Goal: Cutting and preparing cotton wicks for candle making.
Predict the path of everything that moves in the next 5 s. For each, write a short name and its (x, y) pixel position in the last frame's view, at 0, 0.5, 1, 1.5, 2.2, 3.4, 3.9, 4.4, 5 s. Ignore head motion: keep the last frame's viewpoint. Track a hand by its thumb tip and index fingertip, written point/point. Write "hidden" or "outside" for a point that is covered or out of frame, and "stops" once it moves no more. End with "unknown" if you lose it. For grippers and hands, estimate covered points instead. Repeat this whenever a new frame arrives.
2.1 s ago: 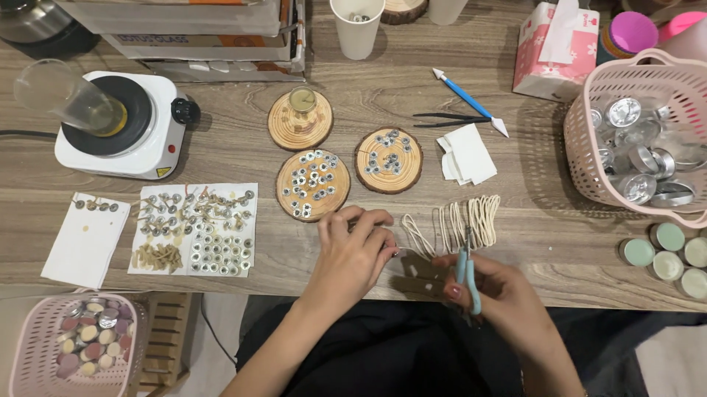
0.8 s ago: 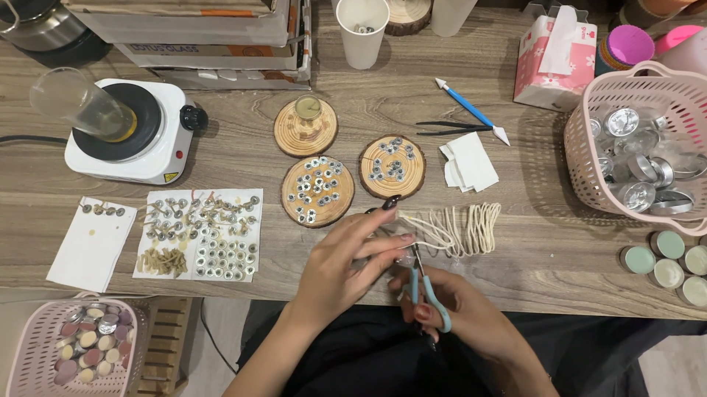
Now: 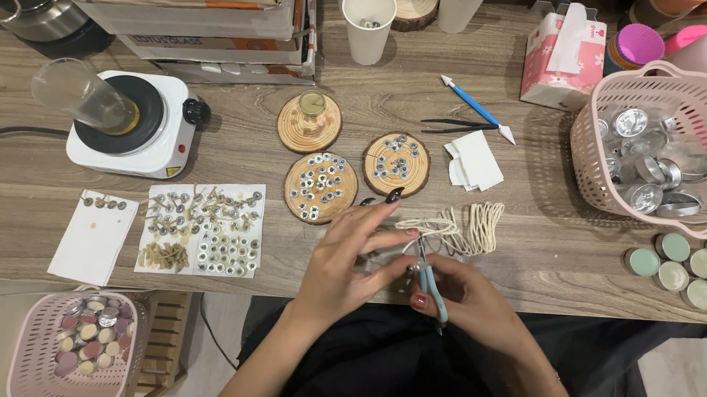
light blue scissors: (428, 278) (424, 274) (428, 268) (465, 253) (554, 241) (496, 239) (520, 232) (523, 226) (513, 212)
bundle of cotton wick string: (470, 228) (467, 226) (459, 224) (459, 224) (516, 229) (550, 216) (546, 208) (540, 199) (530, 187)
left hand: (414, 262)/(397, 202) (395, 247)/(385, 197) (378, 239)/(373, 201) (401, 272)/(394, 229) (414, 271)/(418, 243) (444, 233)/(442, 208) (449, 252)/(437, 189) (439, 238)/(422, 175) (432, 221)/(416, 164)
right hand: (413, 303)/(405, 277) (410, 299)/(400, 279) (412, 286)/(404, 273) (445, 259)/(448, 234) (538, 237)/(551, 222) (481, 241)/(493, 214) (484, 235)/(491, 217) (484, 234)/(492, 215) (476, 223)/(482, 207)

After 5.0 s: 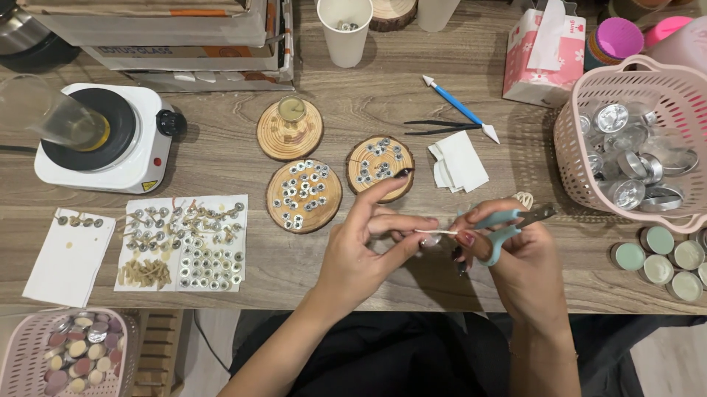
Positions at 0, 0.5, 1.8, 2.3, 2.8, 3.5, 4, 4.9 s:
light blue scissors: (505, 225) (461, 273) (445, 271) (446, 273) (473, 278) (438, 278) (446, 274) (438, 273)
bundle of cotton wick string: (521, 201) (509, 211) (510, 214) (514, 212) (514, 212) (525, 216) (527, 218) (519, 217)
left hand: (422, 238)/(403, 180) (417, 231)/(398, 182) (417, 237)/(404, 180) (379, 239)/(366, 197) (421, 253)/(416, 202) (422, 253)/(408, 192) (418, 248)/(404, 183) (416, 246)/(406, 195)
right hand: (467, 237)/(473, 220) (442, 285)/(439, 259) (427, 291)/(421, 274) (428, 293)/(419, 275) (456, 295)/(449, 277) (436, 288)/(409, 292) (431, 293)/(412, 278) (420, 292)/(404, 276)

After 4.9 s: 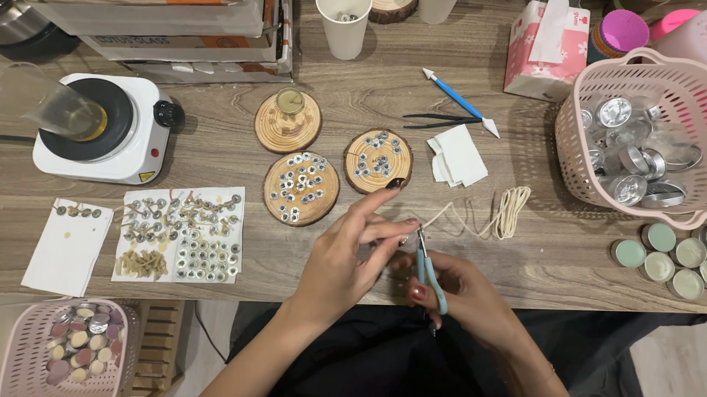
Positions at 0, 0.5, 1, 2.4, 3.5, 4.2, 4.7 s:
light blue scissors: (426, 268) (429, 267) (432, 268) (456, 274) (441, 277) (423, 274) (421, 271)
left hand: (402, 241)/(391, 189) (403, 244)/(379, 178) (400, 241)/(377, 174) (352, 244)/(354, 216) (403, 232)/(400, 181) (392, 241)/(375, 178) (393, 240)/(376, 177)
right hand: (408, 287)/(393, 272) (410, 285)/(397, 272) (414, 289)/(398, 269) (437, 291)/(427, 278) (442, 281)/(414, 289) (416, 289)/(392, 281) (405, 289)/(391, 281)

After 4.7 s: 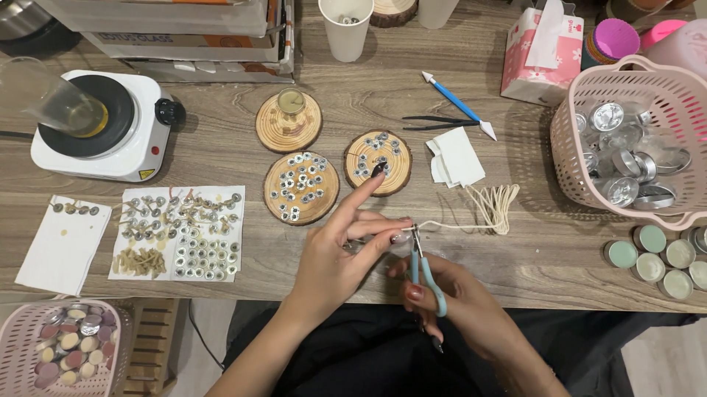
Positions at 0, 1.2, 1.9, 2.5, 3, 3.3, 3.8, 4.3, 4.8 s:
light blue scissors: (421, 268) (461, 272) (430, 280) (429, 269) (447, 275) (439, 290) (436, 281) (424, 272) (455, 272)
bundle of cotton wick string: (493, 208) (487, 206) (494, 219) (476, 215) (476, 215) (480, 213) (481, 223) (478, 222) (477, 217)
left hand: (395, 237)/(379, 174) (404, 237)/(401, 200) (407, 248)/(388, 190) (386, 239)/(379, 198) (397, 245)/(397, 199) (398, 233)/(405, 203) (398, 238)/(378, 193) (389, 229)/(374, 195) (363, 237)/(357, 204)
right hand: (406, 285)/(391, 278) (441, 285)/(433, 269) (412, 301)/(397, 279) (411, 286)/(402, 280) (428, 295)/(413, 280) (422, 306)/(412, 289) (419, 308)/(406, 278) (403, 296)/(392, 278) (434, 285)/(424, 270)

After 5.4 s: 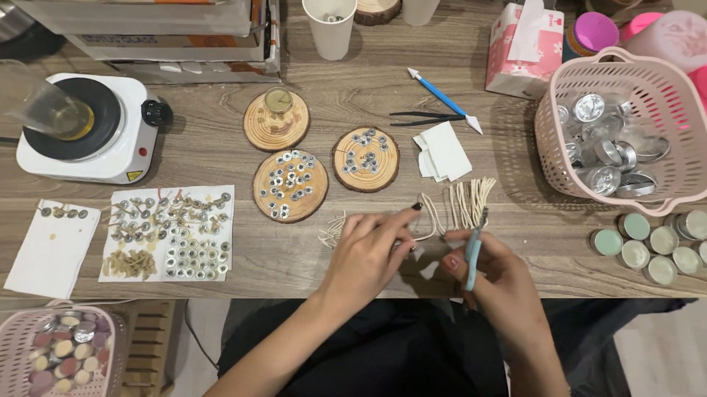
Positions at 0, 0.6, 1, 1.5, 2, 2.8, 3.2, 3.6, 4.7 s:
light blue scissors: (475, 249) (512, 229) (532, 230) (447, 277) (434, 260) (479, 244) (478, 259) (469, 223) (511, 246)
bundle of cotton wick string: (466, 205) (464, 202) (468, 199) (476, 207) (474, 205) (461, 209) (461, 209) (472, 198) (500, 201)
left hand: (412, 246)/(414, 210) (434, 266)/(425, 197) (445, 248)/(421, 172) (413, 222)/(392, 156) (409, 222)/(387, 155) (353, 236)/(355, 203) (410, 255)/(416, 226) (418, 267)/(427, 221) (415, 234)/(403, 192)
right hand: (444, 263)/(442, 242) (471, 228)/(486, 200) (494, 220)/(503, 201) (425, 303)/(421, 274) (409, 282)/(410, 265) (452, 255)/(451, 254) (448, 266)/(450, 261) (434, 236)/(440, 222) (466, 231)/(483, 223)

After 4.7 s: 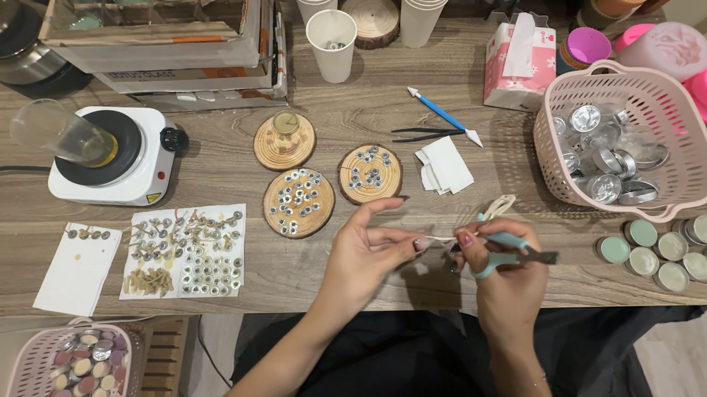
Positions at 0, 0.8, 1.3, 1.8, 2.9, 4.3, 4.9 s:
light blue scissors: (509, 251) (450, 297) (434, 286) (433, 279) (468, 274) (417, 266) (418, 261)
bundle of cotton wick string: (497, 208) (490, 215) (493, 215) (480, 205) (481, 210) (478, 210) (467, 208)
left hand: (417, 242)/(404, 203) (407, 240)/(386, 188) (411, 248)/(392, 194) (413, 244)/(395, 193) (417, 230)/(413, 210) (385, 223)/(379, 193) (385, 225)/(376, 188)
right hand: (465, 238)/(482, 230) (420, 314)/(456, 242) (414, 309)/(400, 266) (414, 299)/(402, 272) (460, 287)/(456, 263) (409, 279)/(393, 275) (408, 279)/(394, 269)

